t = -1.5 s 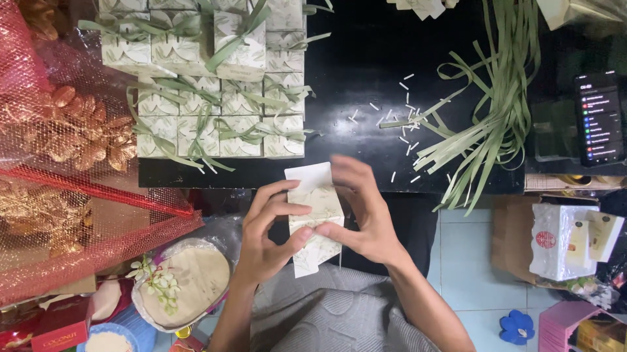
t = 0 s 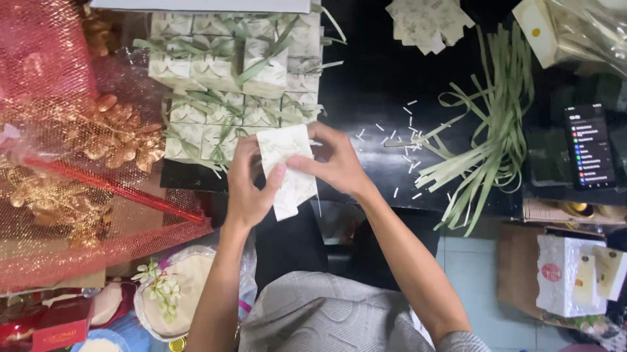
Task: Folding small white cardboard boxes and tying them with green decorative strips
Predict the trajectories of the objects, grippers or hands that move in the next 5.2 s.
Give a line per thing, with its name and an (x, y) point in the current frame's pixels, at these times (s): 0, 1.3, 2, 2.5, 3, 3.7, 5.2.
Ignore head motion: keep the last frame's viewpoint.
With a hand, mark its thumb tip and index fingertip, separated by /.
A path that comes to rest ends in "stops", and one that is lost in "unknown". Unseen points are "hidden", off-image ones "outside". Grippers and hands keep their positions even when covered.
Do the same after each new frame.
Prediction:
small white leaf-patterned cardboard box: (288, 168) (305, 170) (300, 185) (299, 187) (317, 170) (321, 168) (323, 171)
left hand: (283, 167)/(268, 143) (300, 180)/(268, 139) (303, 186)/(283, 133) (301, 212)/(293, 146) (314, 186)/(298, 137) (314, 175)/(312, 139) (311, 176)/(309, 149)
right hand: (288, 164)/(297, 147) (308, 174)/(312, 137) (307, 235)/(301, 148) (310, 216)/(296, 182) (322, 196)/(328, 158) (325, 197)/(331, 166) (314, 199)/(321, 160)

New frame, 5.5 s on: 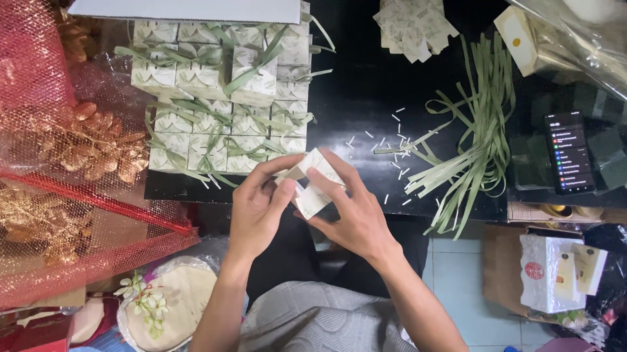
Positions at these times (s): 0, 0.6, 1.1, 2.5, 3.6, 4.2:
small white leaf-patterned cardboard box: (312, 183) (313, 183) (303, 187) (315, 187) (326, 196) (336, 179)
left hand: (297, 182)/(297, 159) (311, 197)/(308, 172) (303, 186)/(296, 159) (298, 207)/(291, 172) (298, 174)/(305, 181) (313, 149)/(318, 154)
right hand: (307, 210)/(307, 170) (310, 212)/(320, 169) (307, 210)/(317, 171) (338, 195)/(333, 168) (339, 210)/(344, 175) (355, 194)/(353, 198)

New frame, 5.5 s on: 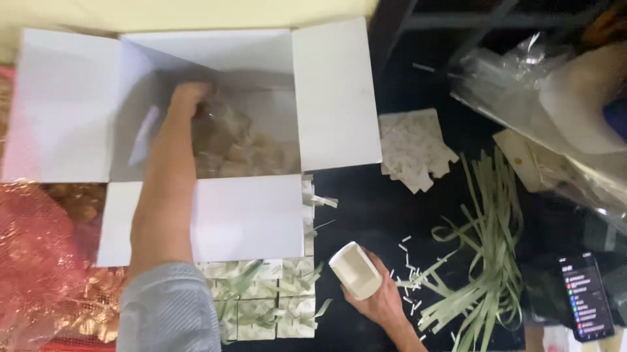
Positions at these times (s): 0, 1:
small clear-wrapped snack packet: (212, 104) (360, 296)
left hand: (208, 92)/(205, 99) (342, 294)/(360, 293)

